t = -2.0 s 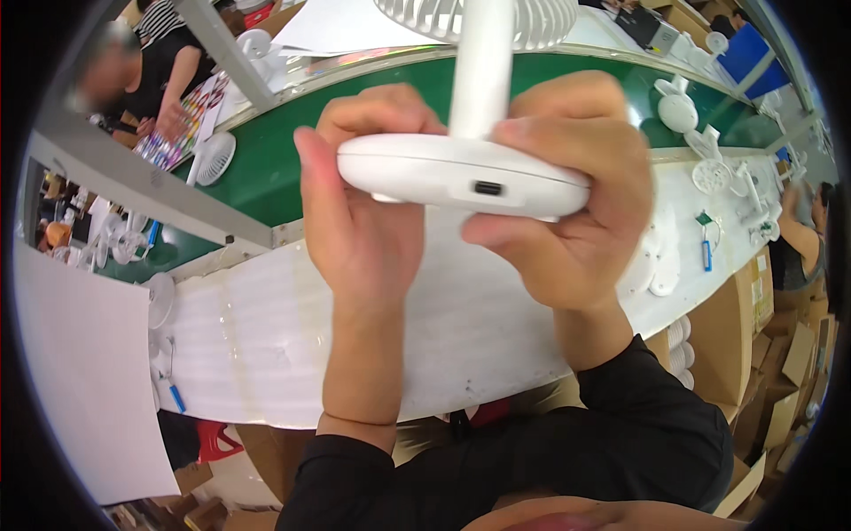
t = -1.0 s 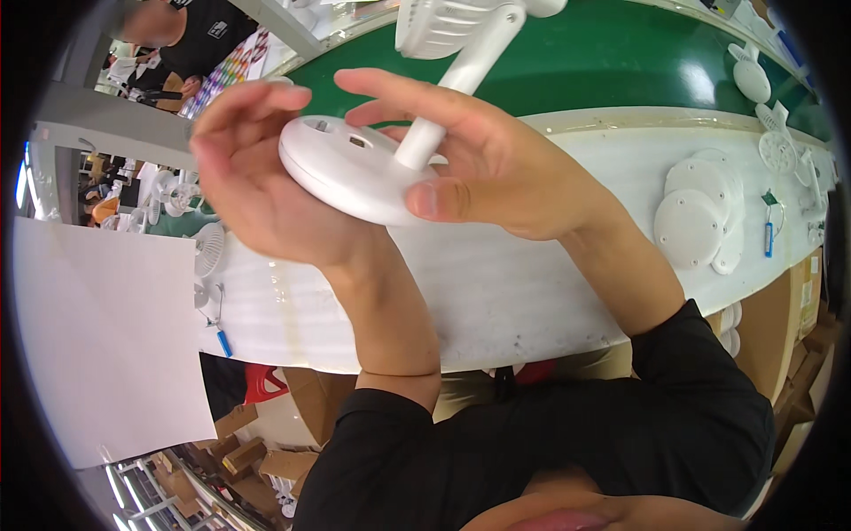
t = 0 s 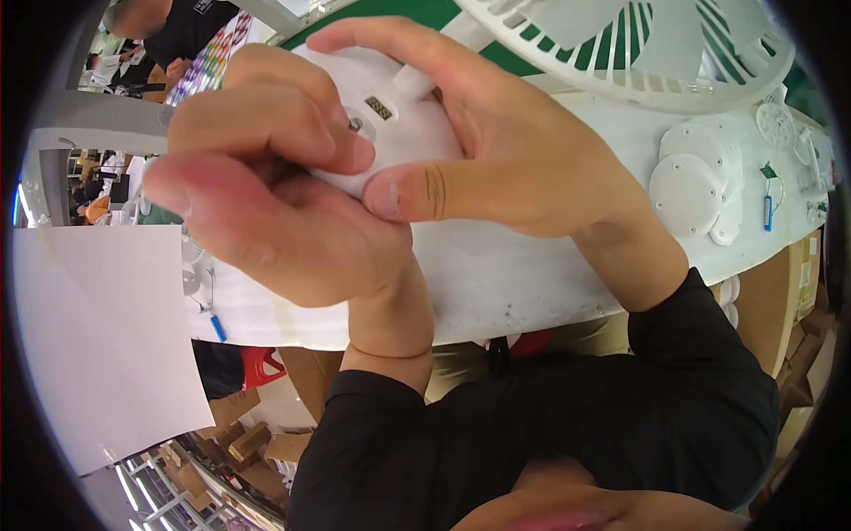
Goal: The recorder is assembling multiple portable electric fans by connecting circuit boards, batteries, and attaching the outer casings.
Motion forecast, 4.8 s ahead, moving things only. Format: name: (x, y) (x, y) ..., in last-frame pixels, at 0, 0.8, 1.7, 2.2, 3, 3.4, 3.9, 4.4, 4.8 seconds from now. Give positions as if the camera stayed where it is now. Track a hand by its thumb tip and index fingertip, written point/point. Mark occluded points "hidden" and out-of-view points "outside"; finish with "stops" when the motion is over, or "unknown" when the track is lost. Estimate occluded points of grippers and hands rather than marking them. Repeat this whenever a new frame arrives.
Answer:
white desk fan: (419, 82) (369, 101) (362, 84) (329, 118) (326, 117) (313, 150) (360, 135) outside outside
left hand: (161, 225)/(322, 151) (149, 193)/(289, 128) (152, 162)/(317, 45) (134, 185)/(270, 62) (136, 216)/(270, 82) (136, 273)/(224, 120) (192, 207)/(299, 147) (486, 40)/(500, 31) (526, 92)/(522, 73)
right hand: (375, 208)/(336, 63) (376, 229)/(319, 57) (418, 250)/outside (387, 242)/(281, 7) (382, 224)/outside (372, 235)/(279, 21) (409, 236)/(315, 48) (532, 44)/(527, 11) (368, 67)/(350, 16)

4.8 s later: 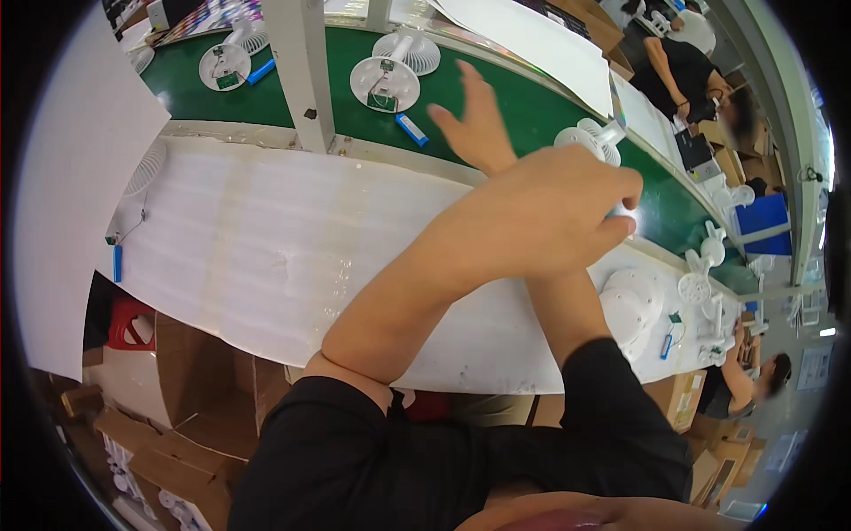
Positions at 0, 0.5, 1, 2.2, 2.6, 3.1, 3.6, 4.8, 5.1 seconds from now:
white desk fan: (392, 73) (482, 74) (566, 127) (565, 150) (531, 94) (546, 106) (555, 116) (547, 128) (572, 152)
blue cylindrical battery: (412, 129) (483, 155) (553, 187) (558, 214) (554, 133) (611, 92) (554, 104) (536, 103) (557, 128)
left hand: (615, 222)/(612, 209) (516, 60)/(513, 58) (549, 140)/(544, 103) (536, 127)/(544, 111) (502, 75)/(494, 68) (513, 91)/(505, 87) (533, 95)/(514, 96) (508, 87)/(513, 83) (527, 108)/(542, 101)
right hand: (437, 109)/(458, 61) (505, 93)/(492, 86) (573, 115)/(557, 101) (562, 112)/(557, 102) (578, 118)/(561, 137) (603, 104)/(606, 94) (578, 118)/(578, 103) (650, 327)/(657, 317) (602, 320)/(633, 304)

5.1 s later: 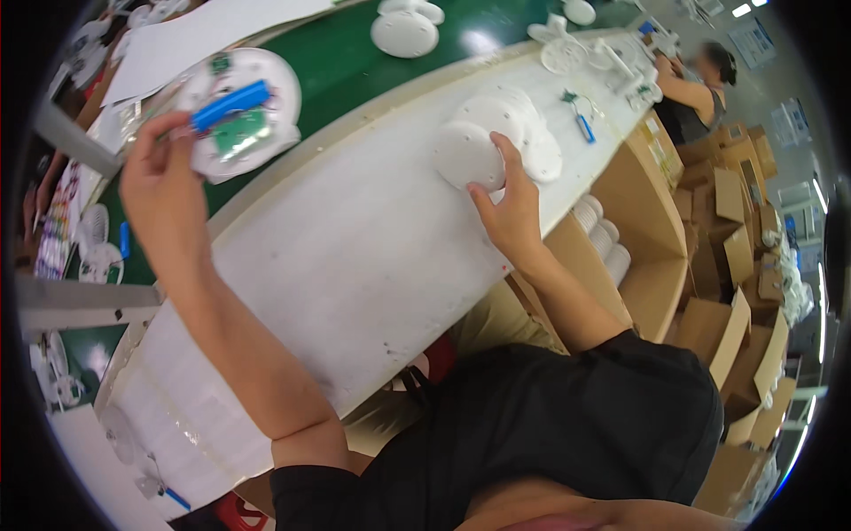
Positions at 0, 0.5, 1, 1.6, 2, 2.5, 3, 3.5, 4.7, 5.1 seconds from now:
white desk fan: (242, 115) (244, 114) (237, 93) (181, 58) (243, 80) (177, 176) (171, 236) (168, 224) (172, 215) (152, 228)
round white base cover: (468, 157) (266, 74) (218, 90) (158, 97) (252, 115) (200, 277) (141, 295) (136, 307) (161, 303) (143, 316)
left hand: (183, 137)/(187, 115) (214, 128)/(202, 91) (171, 126)/(176, 100) (122, 184)/(120, 118) (200, 181)/(172, 116) (66, 246)/(105, 193) (57, 330)/(89, 240) unknown
right hand: (477, 180)/(492, 137) (302, 41)/(302, 21) (264, 71)/(270, 22) (245, 146)/outside (259, 152)/(229, 80) (193, 230)/(140, 183) (183, 270)/(143, 207) (189, 297)/(124, 207) (211, 313)/(150, 177) (203, 338)/(125, 162)

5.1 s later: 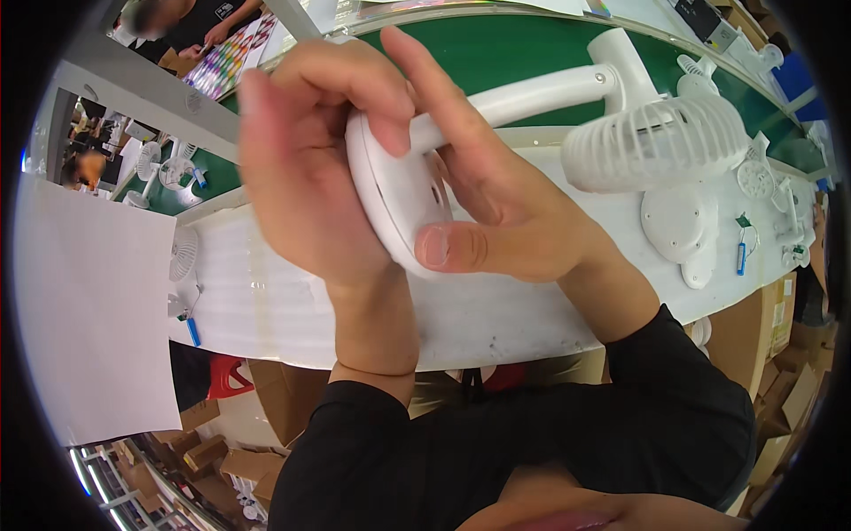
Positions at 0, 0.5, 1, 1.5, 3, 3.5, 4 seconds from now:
white desk fan: (428, 133) (453, 144) (478, 150) (505, 159) (655, 80) stops
white desk fan: (299, 84) (299, 84) (299, 84) (299, 84) (422, 71) (482, 85) (460, 89)
blue cylindrical battery: (346, 45) (346, 45) (346, 45) (346, 45) (443, 115) (503, 161) (498, 164)
round white base cover: (372, 202) (391, 213) (422, 221) (453, 232) (586, 76) stops
left hand: (219, 108)/(373, 93) (213, 128)/(362, 104) (205, 162)/(402, 116) (209, 309)/(416, 119) (269, 67)/(289, 52) (479, 79)/(462, 72) (425, 65)/(425, 53)
right hand: (422, 257)/(395, 50) (401, 306)/(425, 14) (424, 263)/(397, 30) (454, 301)/(383, 31) (432, 72)/(433, 54) (512, 57)/(509, 47) (466, 69)/(464, 37)

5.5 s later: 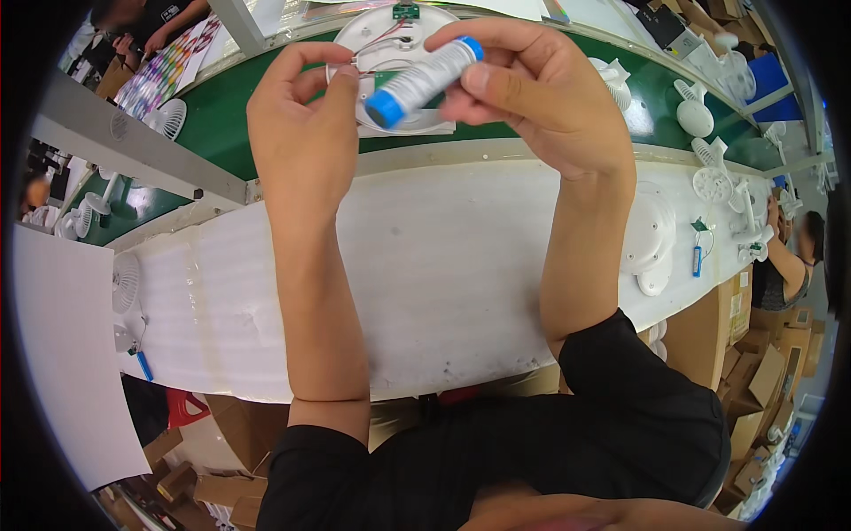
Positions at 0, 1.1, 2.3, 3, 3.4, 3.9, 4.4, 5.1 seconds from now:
white desk fan: (396, 69) (446, 70) (435, 72) (413, 71) (449, 72) outside outside (611, 72)
blue cylindrical battery: (423, 82) (442, 54) (430, 56) hidden hidden hidden hidden hidden
round white base cover: (641, 228) (641, 228) (626, 240) (460, 73) (469, 73) (515, 30) (547, 36) (568, 149)
left hand: (347, 78)/(350, 60) (392, 78)/(385, 56) (365, 65)/(350, 18) (388, 85)/(386, 49) (411, 68)/(406, 42) (443, 78)/outside (419, 128)/(339, 7) (481, 194)/(447, 87)
right hand: (457, 71)/(442, 47) (467, 59)/(447, 43) (622, 238)/(637, 207) (492, 41)/(499, 24) (512, 43)/(510, 31) (553, 87)/(612, 8) (545, 171)/(649, 60) (514, 212)/(548, 92)

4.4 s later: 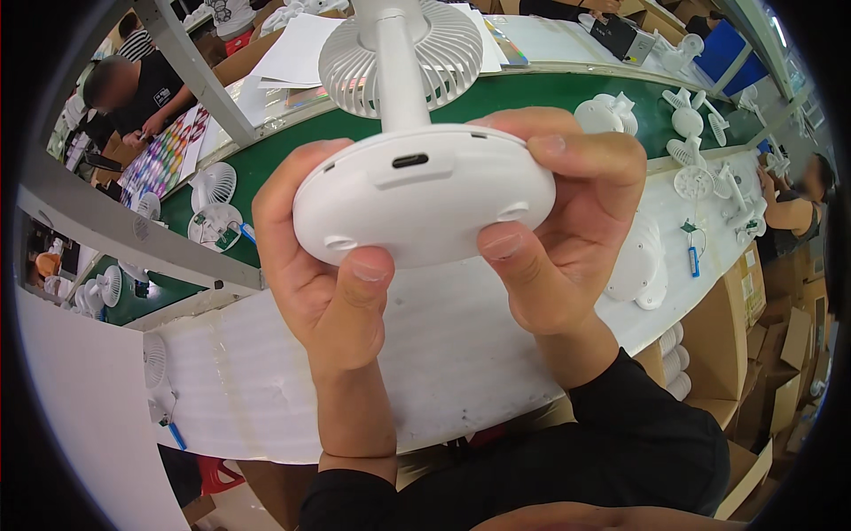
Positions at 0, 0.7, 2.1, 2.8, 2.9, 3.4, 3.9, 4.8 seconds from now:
white desk fan: (410, 130) (465, 193) (340, 281) (363, 271) (355, 270) (364, 262) (361, 273) (330, 346)
round white base cover: (425, 206) (467, 248) (285, 308) (304, 318) (294, 322) (319, 325) (338, 344) (319, 372)
left hand: (379, 252)/(310, 142) (446, 276)/(405, 194) (145, 297)/(201, 225) (152, 338)/(270, 264) (148, 294)/(239, 238) (177, 302)/(294, 256) (187, 345)/(313, 278) (178, 396)/(241, 310)
right hand: (478, 260)/(541, 151) (466, 290)/(471, 197) (337, 331)/(287, 235) (353, 349)/(303, 209) (355, 362)/(291, 217) (355, 354)/(309, 201) (373, 368)/(310, 172) (382, 425)/(271, 254)

